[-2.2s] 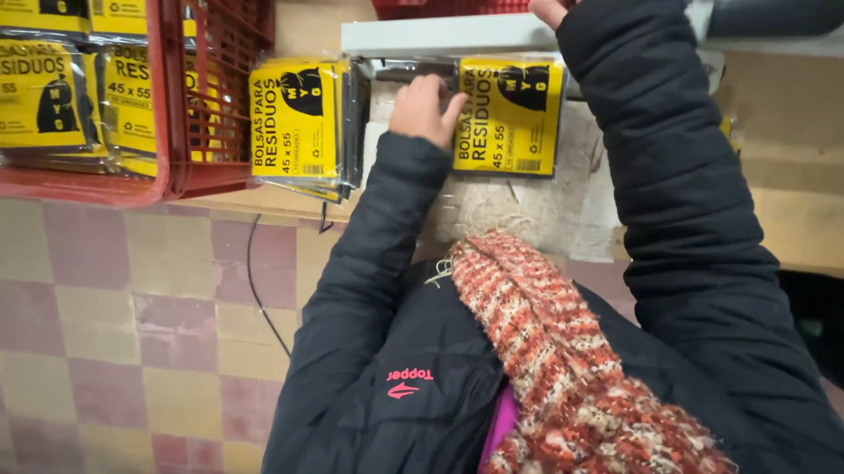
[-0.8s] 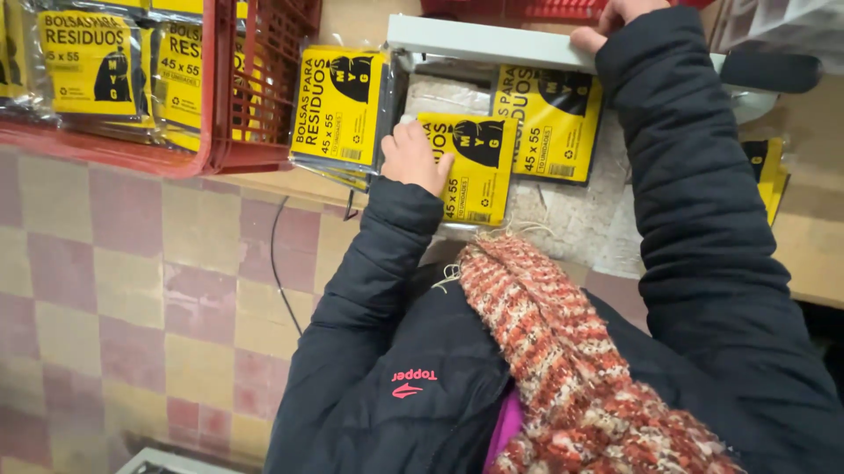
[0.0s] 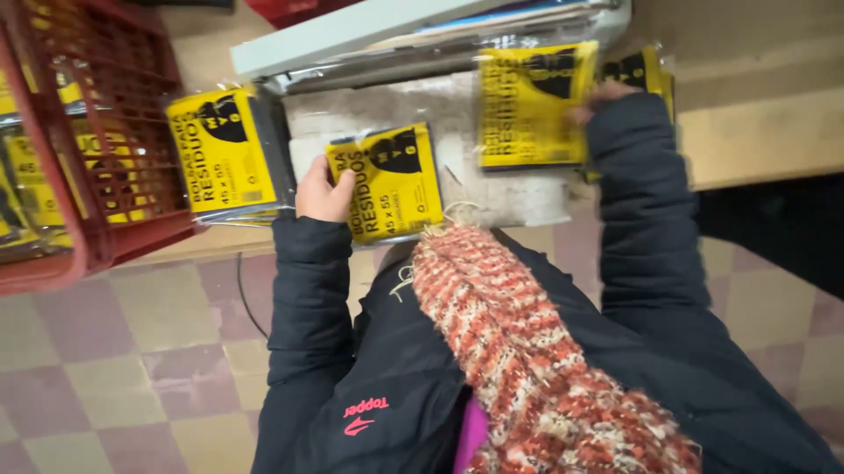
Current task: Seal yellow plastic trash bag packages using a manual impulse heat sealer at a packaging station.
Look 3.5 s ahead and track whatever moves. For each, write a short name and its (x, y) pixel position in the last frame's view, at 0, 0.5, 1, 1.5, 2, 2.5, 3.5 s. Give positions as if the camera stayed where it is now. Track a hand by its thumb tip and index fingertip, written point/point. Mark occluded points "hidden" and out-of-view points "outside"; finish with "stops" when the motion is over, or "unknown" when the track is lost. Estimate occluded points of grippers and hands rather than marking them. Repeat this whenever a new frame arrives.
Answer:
heat sealer lever arm with black grip: (488, 4) (488, 4) (488, 4) (488, 4) (488, 4) (488, 4) (468, 43)
yellow trash bag package: (535, 105) (635, 133) stops
yellow trash bag package: (388, 182) (440, 153) (449, 121) (485, 224) (447, 146) (446, 118) (452, 124)
left hand: (355, 172)/(344, 162) (395, 150)/(393, 139) (387, 107)/(383, 109) (396, 245)/(395, 244) (387, 120)/(376, 123) (386, 85)/(375, 84) (282, 167)/(264, 164)
right hand: (570, 114)/(591, 109) (508, 144)/(502, 110) (492, 75)/(503, 63) (586, 216)/(575, 215) (494, 81)/(496, 82) (479, 51)/(496, 51) (464, 31)/(493, 16)

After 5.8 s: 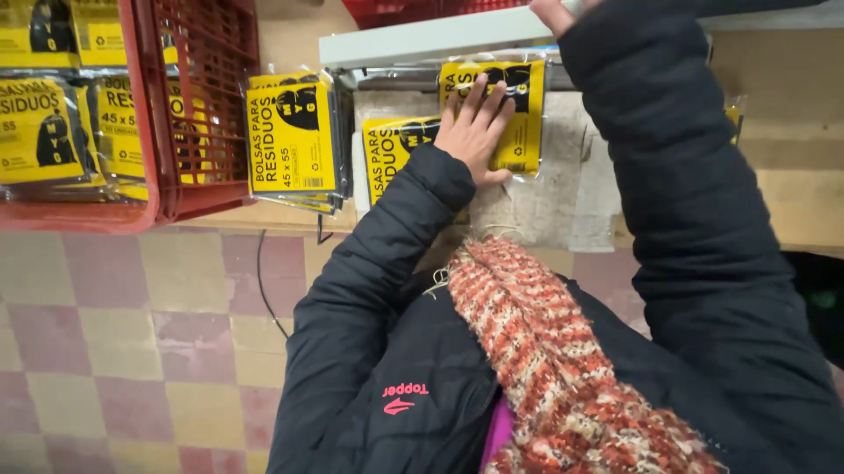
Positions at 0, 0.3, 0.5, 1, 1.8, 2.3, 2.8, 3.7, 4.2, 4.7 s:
heat sealer lever arm with black grip: hidden hidden (543, 41) (540, 47) (534, 46) (538, 44) (557, 14) (557, 14) (557, 14) (527, 12)
yellow trash bag package: (492, 116) (499, 118) (500, 115) (507, 119) (507, 119) (507, 119) (508, 107) (645, 140) stops
yellow trash bag package: (402, 161) (402, 161) (402, 161) (421, 170) (427, 170) (431, 166) (410, 166) (481, 178) (475, 112) (474, 110)
left hand: (508, 174)/(509, 96) (507, 173)/(515, 99) (505, 172)/(516, 99) (399, 178)/(361, 154) (382, 158)/(372, 166) (390, 158)/(390, 151) (370, 158)/(366, 167) (416, 169)/(423, 167) (422, 89)/(414, 91) (419, 82)/(411, 79)

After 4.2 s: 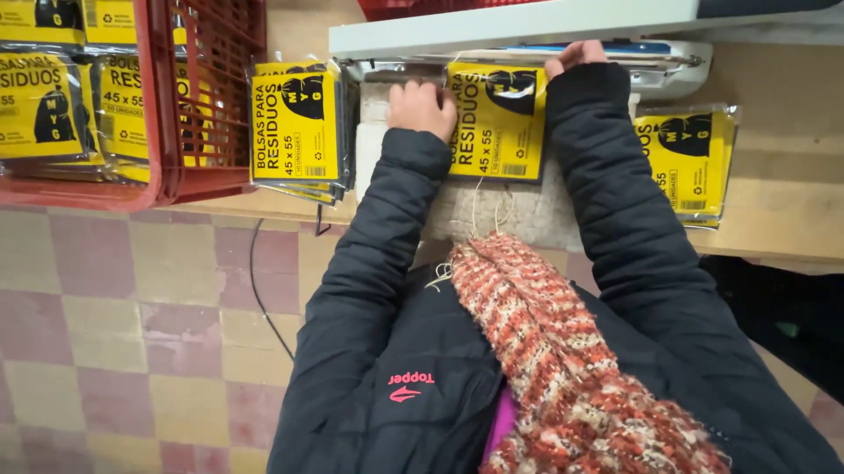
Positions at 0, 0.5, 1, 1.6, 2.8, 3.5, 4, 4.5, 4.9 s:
heat sealer lever arm with black grip: (580, 18) (567, 25) (539, 43) (548, 43) (585, 17) (585, 17) (585, 17) (558, 45) (541, 62)
yellow trash bag package: (496, 121) (496, 119) (505, 121) (505, 121) (556, 120) (708, 163) stops
yellow trash bag package: (295, 125) (295, 125) (278, 118) (392, 143) (416, 157) (488, 162) (501, 126) (499, 127) (505, 133)
left hand: (447, 95)/(437, 97) (444, 88)/(435, 85) (355, 134)/(332, 116) (414, 166)/(404, 165) (385, 148)/(377, 126) (440, 157)/(435, 143) (451, 94)/(439, 95) (446, 94)/(437, 93) (346, 153)/(322, 137)
right hand: (552, 61)/(562, 58) outside (534, 41)/(569, 30) (536, 38)/(567, 30) (586, 130)/(612, 122) (531, 168)/(537, 130) (539, 100)/(563, 101) unknown

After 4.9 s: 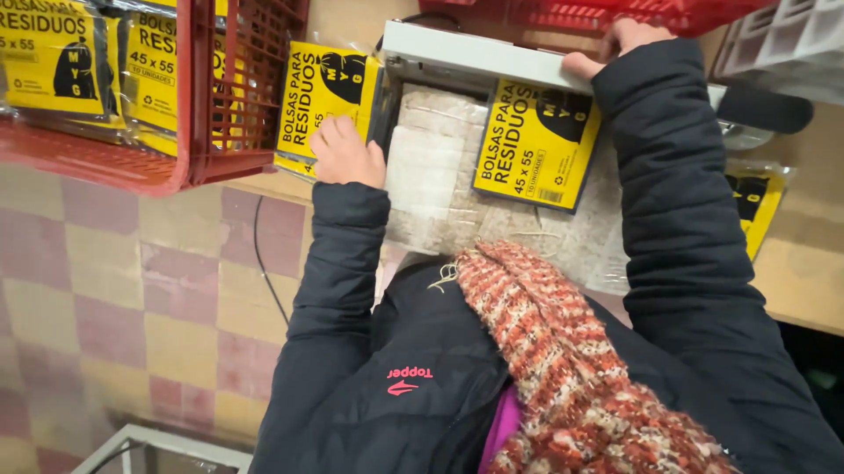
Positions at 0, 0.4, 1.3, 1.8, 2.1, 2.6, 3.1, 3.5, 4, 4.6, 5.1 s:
heat sealer lever arm with black grip: (587, 75) (592, 77) (644, 49) (644, 49) (644, 49) (644, 49) (644, 49) (644, 49) (577, 71) (581, 66) (594, 63)
yellow trash bag package: (537, 144) (537, 144) (537, 144) (594, 159) (710, 199) (752, 196) stops
yellow trash bag package: (326, 103) (362, 120) (462, 171) (461, 176) (504, 187) (541, 197) (529, 135) (529, 130) (526, 139) (546, 129) (546, 129)
left hand: (374, 142)/(352, 124) (394, 154)/(387, 153) (433, 148)/(409, 146) (426, 156)/(426, 134) (450, 167)/(447, 155) (473, 163)/(482, 161) (481, 85)/(466, 86) (478, 85)/(470, 82) (475, 88)/(466, 93) (414, 112)/(399, 110) (353, 142)/(344, 142)
right hand: (566, 64)/(613, 57) (569, 67)/(613, 59) (592, 103)/(608, 102) (622, 173)/(643, 168) (720, 202)/(748, 196) (594, 170)/(582, 169) (586, 84)/(605, 78) (632, 45)/(642, 57) (577, 45)/(605, 52) (573, 62)/(611, 58) (580, 59)/(618, 53)

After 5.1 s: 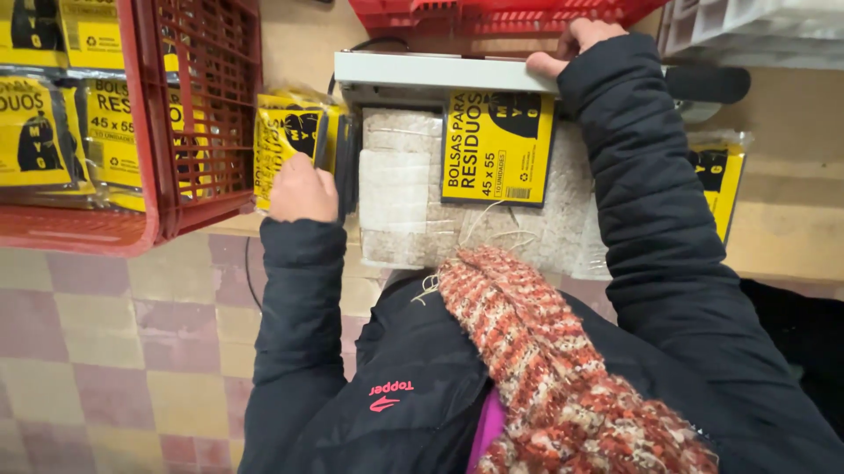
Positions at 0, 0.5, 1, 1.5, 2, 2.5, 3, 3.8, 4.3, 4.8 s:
heat sealer lever arm with black grip: (538, 75) (549, 74) (565, 60) (565, 60) (565, 60) (565, 60) (565, 60) (526, 87) (460, 162) (510, 106)
yellow trash bag package: (497, 146) (497, 146) (510, 139) (618, 153) (674, 206) stops
yellow trash bag package: (297, 151) (430, 178) (436, 180) (420, 178) (438, 200) (479, 180) (472, 149) (597, 219) stops
left hand: (321, 174)/(312, 175) (432, 180)/(406, 167) (417, 166)/(386, 153) (389, 155)/(357, 143) (395, 144)/(393, 143) (433, 136)/(430, 130) (430, 104)/(417, 105) (381, 153)/(368, 168) unknown
right hand: (529, 69)/(565, 58) (545, 63)/(575, 56) (557, 126)/(574, 116) (639, 170)/(655, 143) (512, 175)/(527, 143) (529, 129)/(533, 123) (529, 102)/(552, 97) (519, 67)/(554, 62) (460, 144)/(479, 127) (496, 92)/(524, 83)

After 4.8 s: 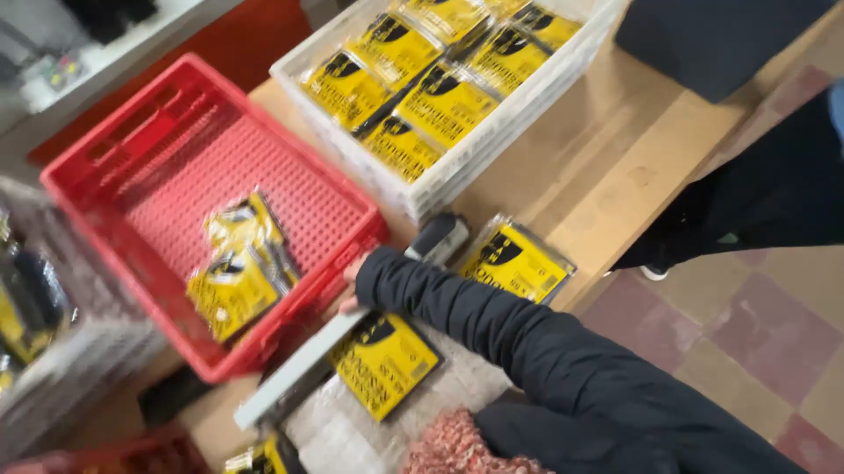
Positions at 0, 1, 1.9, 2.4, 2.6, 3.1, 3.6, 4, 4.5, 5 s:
heat sealer lever arm with black grip: (350, 319) (307, 305) (307, 305) (307, 305) (307, 305) (307, 305) (327, 305) (332, 312) (334, 308) (338, 293)
yellow trash bag package: (385, 361) (347, 361) (454, 262) (388, 350) stops
yellow trash bag package: hidden (321, 472) (340, 450) (334, 441) (346, 400) (343, 375) (345, 373) (331, 385) stops
left hand: (315, 456)/(303, 455) (369, 410)/(354, 411) (304, 432)/(303, 440) (321, 437)/(314, 439) (325, 387)/(318, 395) (314, 365)/(308, 373) (314, 367)/(311, 372) (330, 388)/(313, 398) (345, 393)/(347, 412) (367, 382)/(341, 389)
right hand: (344, 310)/(358, 281) (393, 304)/(396, 282) (480, 220)/(484, 205) (382, 348)/(373, 343) (373, 314)/(372, 313) (351, 295)/(356, 287) (304, 312)/(315, 290) (326, 319)/(335, 290) (324, 316)/(332, 286) (328, 301)/(336, 275)

